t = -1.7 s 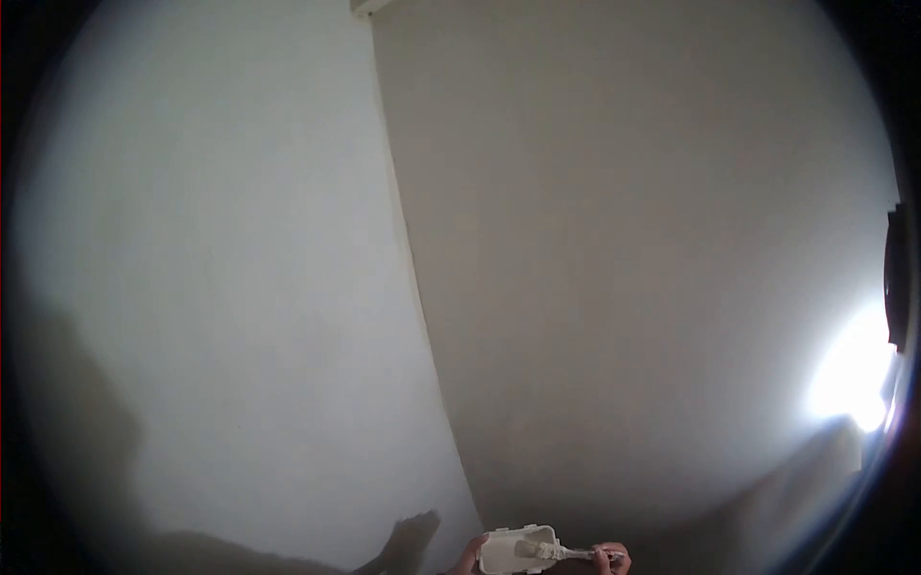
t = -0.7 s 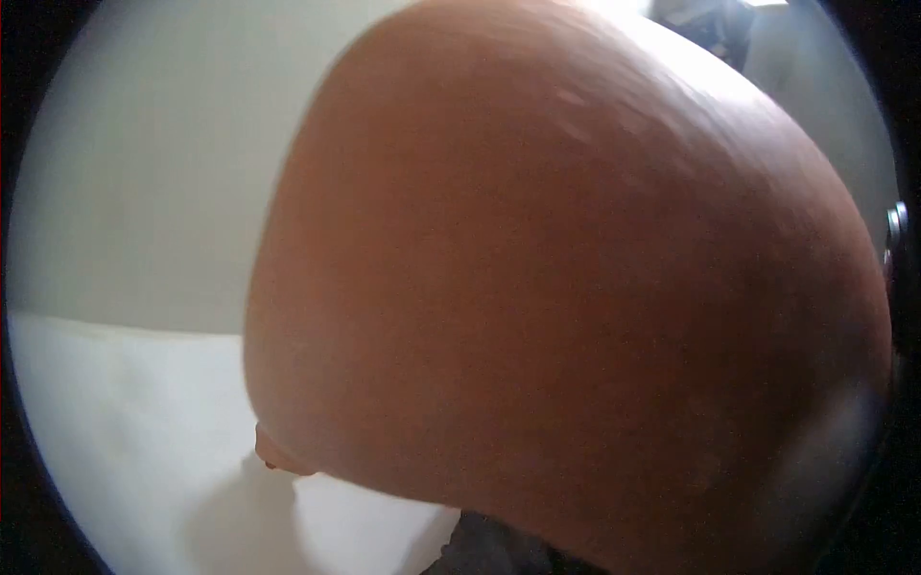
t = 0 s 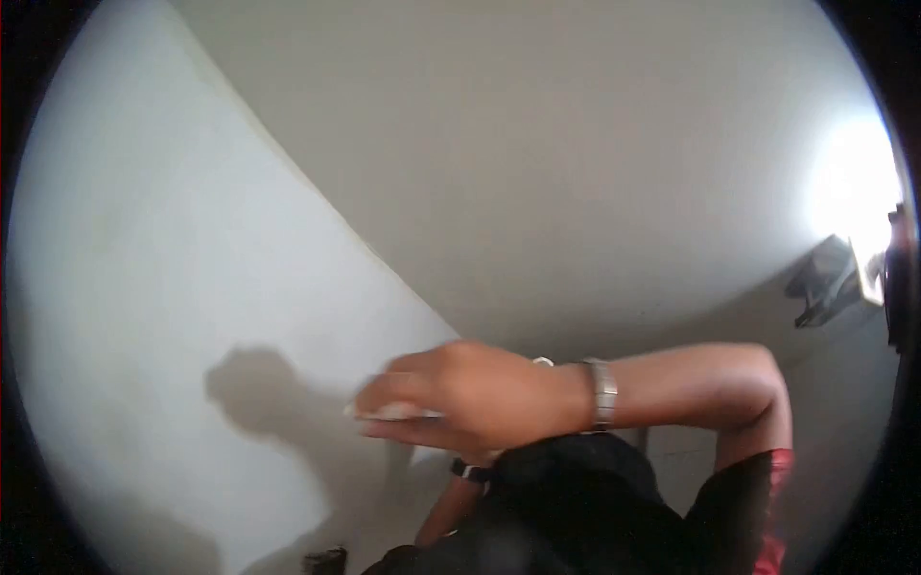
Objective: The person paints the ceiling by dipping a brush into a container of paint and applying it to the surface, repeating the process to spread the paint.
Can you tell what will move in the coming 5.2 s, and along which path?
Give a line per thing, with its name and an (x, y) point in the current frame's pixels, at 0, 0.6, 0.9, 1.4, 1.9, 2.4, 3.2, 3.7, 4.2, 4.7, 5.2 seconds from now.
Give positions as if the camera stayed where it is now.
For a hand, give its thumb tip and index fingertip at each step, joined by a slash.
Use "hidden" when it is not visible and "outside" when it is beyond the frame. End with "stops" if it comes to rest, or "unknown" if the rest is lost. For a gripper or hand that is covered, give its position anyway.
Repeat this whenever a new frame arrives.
white plastic paint container: (543, 362) (801, 27) (801, 27) (800, 26) (800, 31) (784, 7) (773, 1) stops
small white paintbrush: (386, 413) hidden (803, 19) (803, 19) (803, 34) (786, 6) outside hidden outside outside hidden
left hand: (453, 401)/(475, 378) (793, 20)/(793, 25) (794, 21)/(794, 25) (792, 21)/(792, 24) (794, 25)/(794, 30) (777, 1)/(778, 6) outside/(768, 0) stops

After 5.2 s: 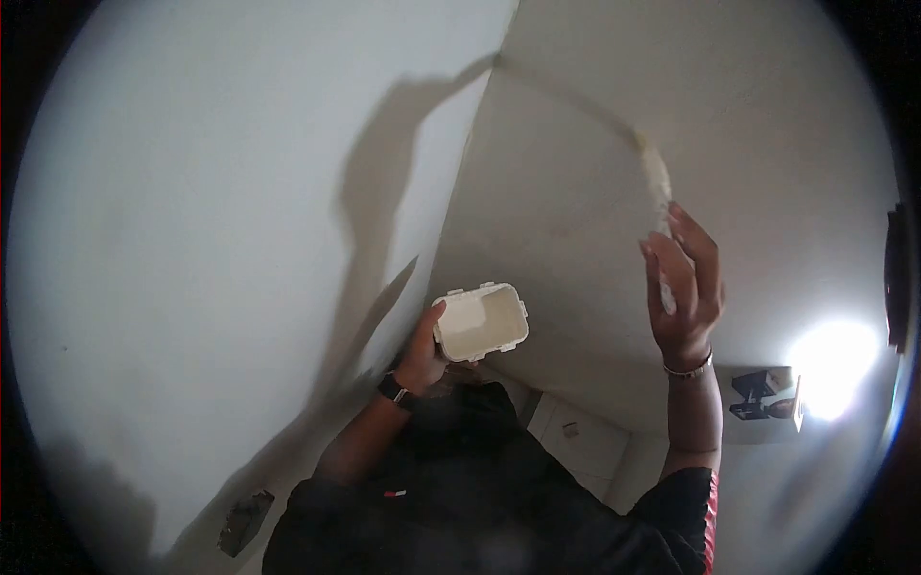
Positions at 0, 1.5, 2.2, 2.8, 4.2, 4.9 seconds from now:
white plastic paint container: (481, 322) (500, 198) (494, 168) (510, 148) (528, 146) (536, 144)
small white paintbrush: (661, 204) (641, 28) (546, 112) (535, 134) (589, 75) (628, 29)
left hand: (439, 300)/(466, 294) (458, 176)/(488, 179) (450, 145)/(475, 152) (474, 127)/(494, 130) (490, 124)/(512, 130) (497, 123)/(517, 130)
right hand: (636, 247)/(644, 235) (639, 71)/(640, 50) (573, 144)/(568, 124) (573, 154)/(560, 143) (599, 105)/(600, 93) (634, 66)/(630, 52)

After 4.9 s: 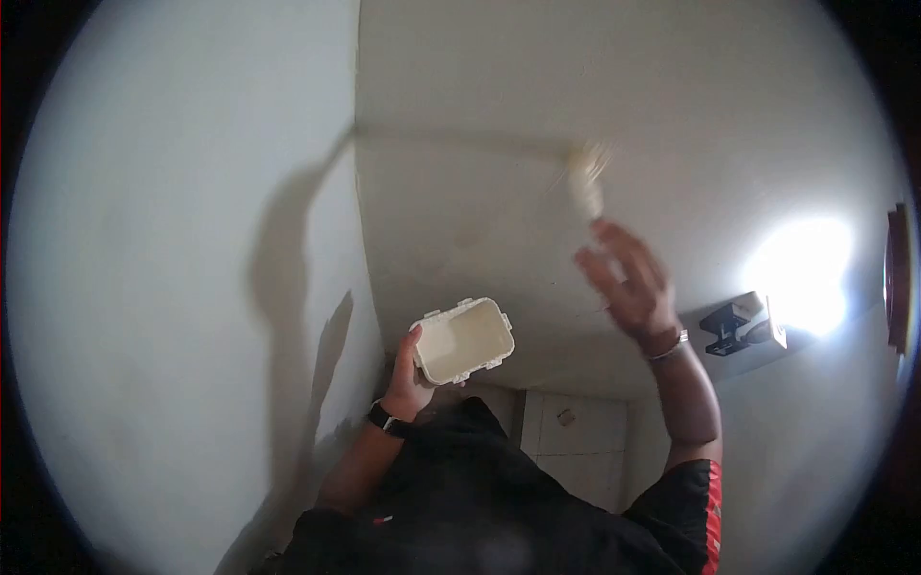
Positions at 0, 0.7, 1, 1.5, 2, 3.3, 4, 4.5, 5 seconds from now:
white plastic paint container: (462, 341) (464, 336) (468, 336) (467, 337) (471, 338) (463, 315) (458, 306) stops
small white paintbrush: (591, 203) (646, 153) (564, 249) (622, 188) (650, 127) (548, 206) (532, 245) (573, 266) (531, 287)
left hand: (414, 324)/(444, 315) (417, 319)/(449, 313) (420, 317)/(451, 312) (421, 319)/(452, 313) (426, 321)/(455, 316) (417, 295)/(446, 294) (415, 287)/(446, 286) (410, 286)/(441, 284) (406, 291)/(435, 286)
right hand: (590, 264)/(586, 253) (638, 216)/(644, 199) (580, 287)/(575, 279) (613, 253)/(616, 235) (648, 171)/(641, 145) (558, 252)/(551, 232) (537, 288)/(534, 275) (572, 297)/(571, 286) (533, 325)/(531, 314)

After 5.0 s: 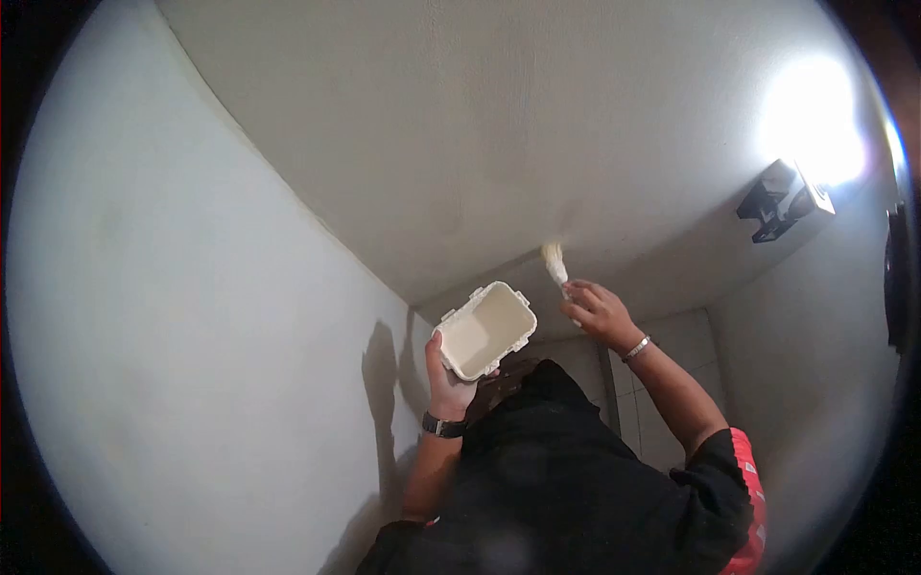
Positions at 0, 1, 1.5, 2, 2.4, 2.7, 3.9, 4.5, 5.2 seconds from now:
white plastic paint container: (486, 331) (502, 354) (516, 367) (522, 370) (518, 366) (510, 377) (521, 379) (514, 381) (508, 368)
small white paintbrush: (560, 276) (600, 311) (535, 372) (577, 346) (568, 342) (587, 339) (662, 217) (666, 240) (629, 238)
left hand: (433, 335)/(462, 315) (453, 348)/(479, 332) (472, 353)/(498, 342) (478, 363)/(502, 347) (476, 355)/(498, 344) (467, 369)/(497, 356) (478, 370)/(508, 353) (471, 372)/(501, 356) (467, 363)/(494, 347)
right hand: (575, 313)/(568, 306) (607, 344)/(609, 332) (583, 390)/(566, 390) (604, 351)/(604, 344) (604, 335)/(595, 341) (628, 350)/(616, 348) (662, 288)/(657, 291) (675, 266)/(672, 266) (644, 271)/(643, 268)

